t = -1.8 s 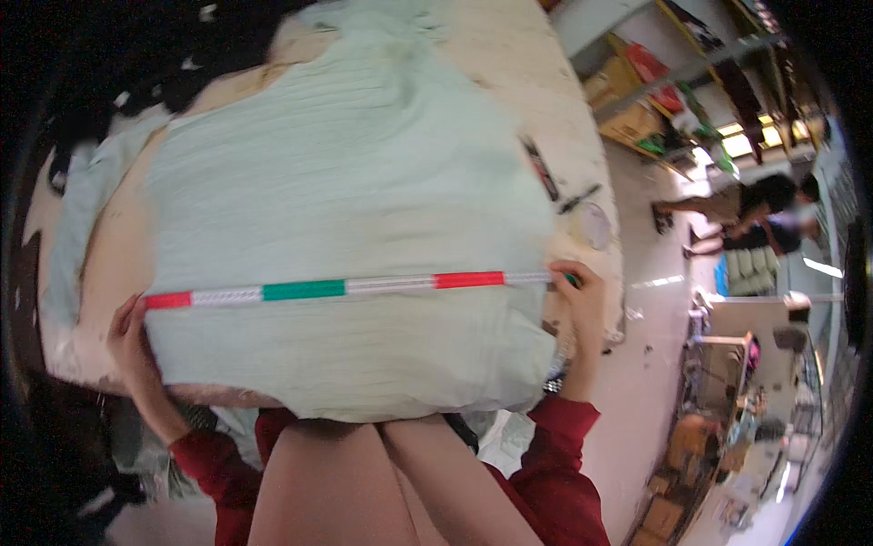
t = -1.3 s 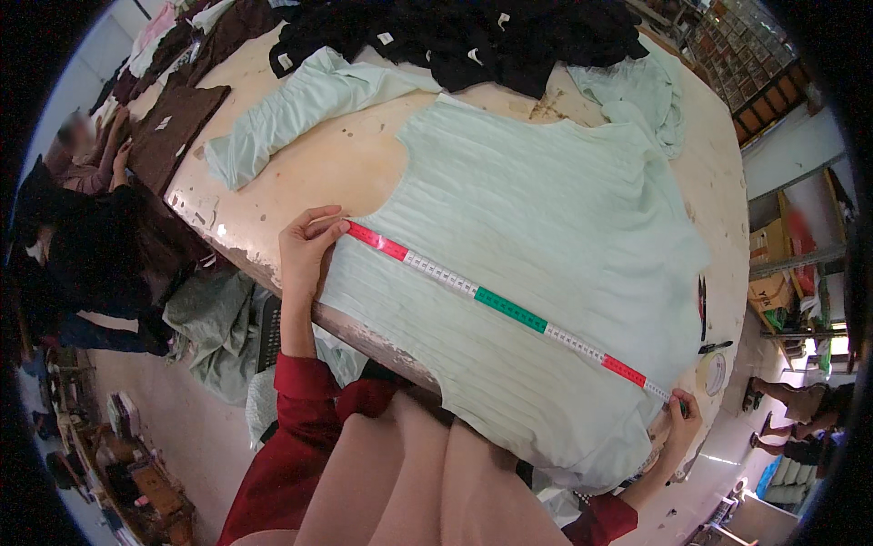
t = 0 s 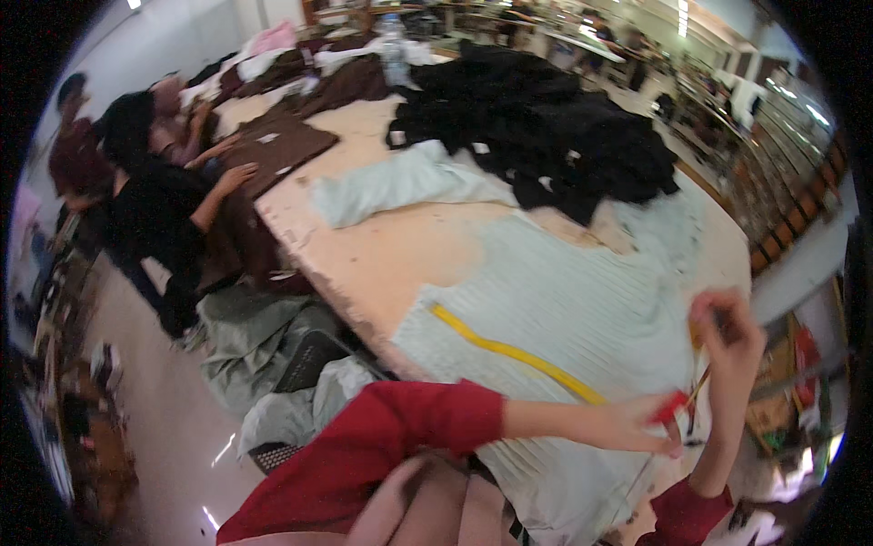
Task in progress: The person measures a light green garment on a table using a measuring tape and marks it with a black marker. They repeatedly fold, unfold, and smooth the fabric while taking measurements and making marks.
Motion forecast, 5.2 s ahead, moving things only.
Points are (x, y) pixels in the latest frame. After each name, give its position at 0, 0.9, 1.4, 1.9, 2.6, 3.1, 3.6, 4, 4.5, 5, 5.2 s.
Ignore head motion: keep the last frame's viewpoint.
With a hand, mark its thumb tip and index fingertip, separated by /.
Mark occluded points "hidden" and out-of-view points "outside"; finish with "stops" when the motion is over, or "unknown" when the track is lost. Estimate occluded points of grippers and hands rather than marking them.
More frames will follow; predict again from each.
multicolored measuring tape: (593, 396) (646, 365) (739, 303) (701, 308) stops
light green pleated garment: (559, 348) (559, 348) (554, 365) (558, 359) (556, 373) (531, 297) (583, 289) stops
left hand: (668, 439)/(683, 397) (632, 404)/(672, 331) (417, 375)/(443, 332) (404, 318)/(427, 303) (411, 300)/(414, 296) (398, 246)/(393, 245) (446, 378)/(460, 363) (458, 360)/(459, 344) (479, 324)/(480, 304) (459, 327)/(460, 313) (442, 330)/(450, 318)
right hand: (701, 315)/(701, 307) (618, 389)/(621, 362) (741, 307)/(751, 302) (470, 463)/(487, 434) (728, 398)/(724, 383) (672, 266)/(677, 245) (586, 352)/(588, 329) (495, 365)/(503, 359) (519, 368)/(526, 355) (546, 358)/(545, 342) (546, 356)/(540, 339)

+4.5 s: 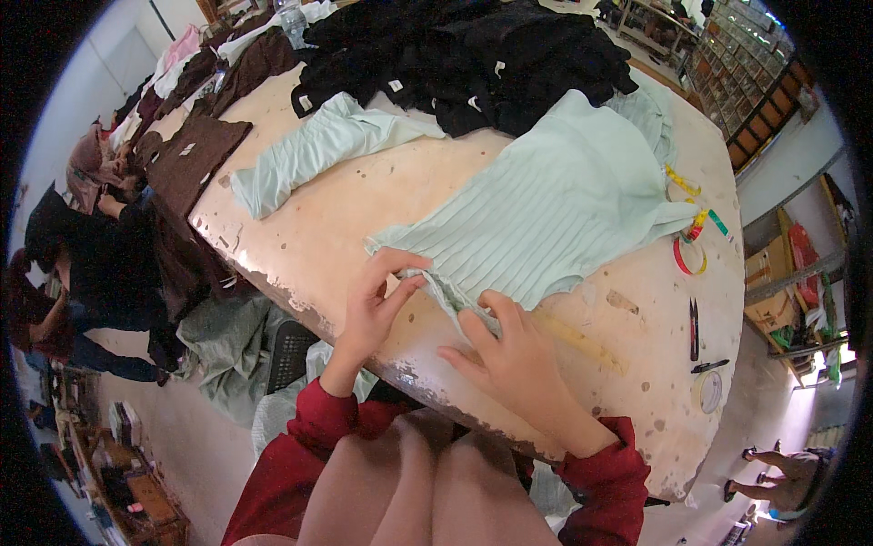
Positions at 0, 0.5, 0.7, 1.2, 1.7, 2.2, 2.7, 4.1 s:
light green pleated garment: (546, 205) (550, 207) (547, 210) (499, 218) (492, 221) (495, 227) (503, 232) (427, 309)
left hand: (420, 284)/(414, 263) (396, 294)/(390, 281) (381, 301)/(383, 287) (390, 316)/(389, 296) (382, 314)/(389, 298) (377, 311)/(388, 301) (358, 318)/(350, 301) (505, 366)/(504, 294)
right hand: (473, 330)/(477, 314) (501, 313)/(496, 295) (501, 312)/(489, 292) (492, 281)/(491, 270) (495, 293)/(489, 286) (494, 299)/(485, 292) (571, 298)/(565, 277) (481, 339)/(490, 296)

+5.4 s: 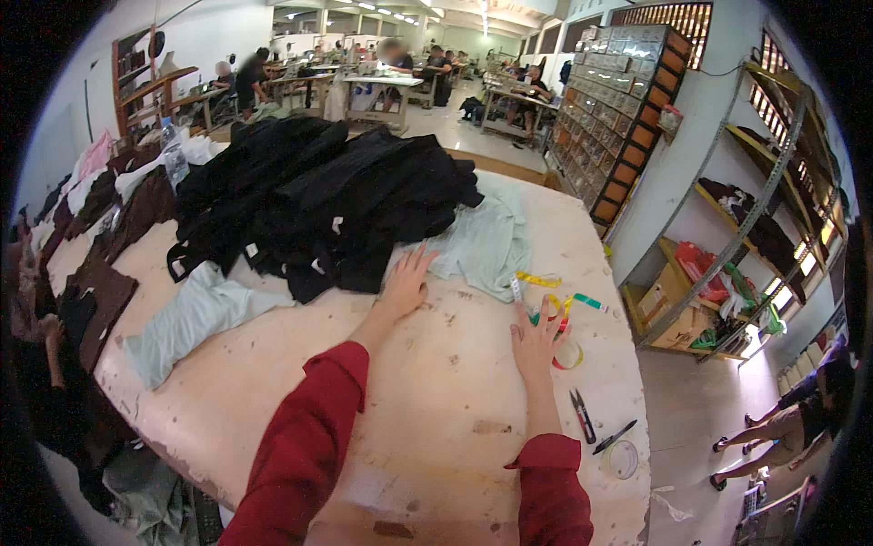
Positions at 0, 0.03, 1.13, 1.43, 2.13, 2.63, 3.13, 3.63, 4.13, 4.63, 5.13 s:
light green pleated garment: (477, 243) (488, 242) (361, 328) (370, 328) (373, 445) (313, 467) (325, 448) (365, 429) (376, 411) (372, 412) (384, 427)
left hand: (424, 277)/(432, 252) (431, 285)/(438, 261) (210, 238)/(232, 220) (100, 162)/(115, 140) (301, 464)/(305, 436) (221, 491)/(222, 462) (255, 455)/(258, 454) (367, 437)/(361, 391) (366, 335)/(366, 339) (448, 438)/(468, 410) (369, 331)/(370, 341)
right hand: (528, 330)/(535, 306) (534, 330)/(540, 308) (460, 340)/(448, 317) (671, 332)/(642, 288) (518, 486)/(529, 451) outside/(409, 536) (471, 462)/(471, 460) (431, 441)/(427, 432) (525, 473)/(521, 474) (460, 439)/(465, 435) (519, 476)/(518, 475)

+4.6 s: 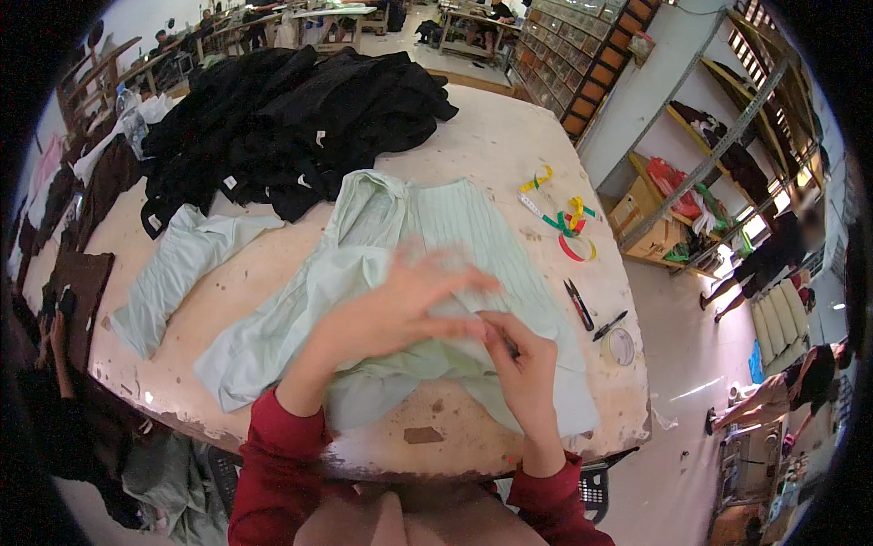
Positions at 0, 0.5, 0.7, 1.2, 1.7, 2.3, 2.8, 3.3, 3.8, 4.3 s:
light green pleated garment: (402, 300) (414, 308) (412, 310) (402, 296) (416, 302) (427, 292) (417, 318) (388, 331) (391, 335) (386, 308)
left hand: (473, 322)/(487, 292) (378, 230)/(378, 242) (371, 226)/(371, 234) (470, 284)/(465, 268) (397, 223)/(399, 228) (473, 374)/(478, 353) (422, 393)/(428, 382) (367, 406)/(369, 398) (360, 409)/(358, 413) (317, 404)/(315, 382)
right hand: (480, 324)/(482, 322) (535, 361)/(533, 361) (538, 350)/(535, 348) (501, 317)/(503, 310) (533, 374)/(529, 374) (617, 324)/(602, 309) (601, 380)/(628, 375) (555, 392)/(557, 385) (538, 395)/(539, 384) (452, 313)/(442, 300)

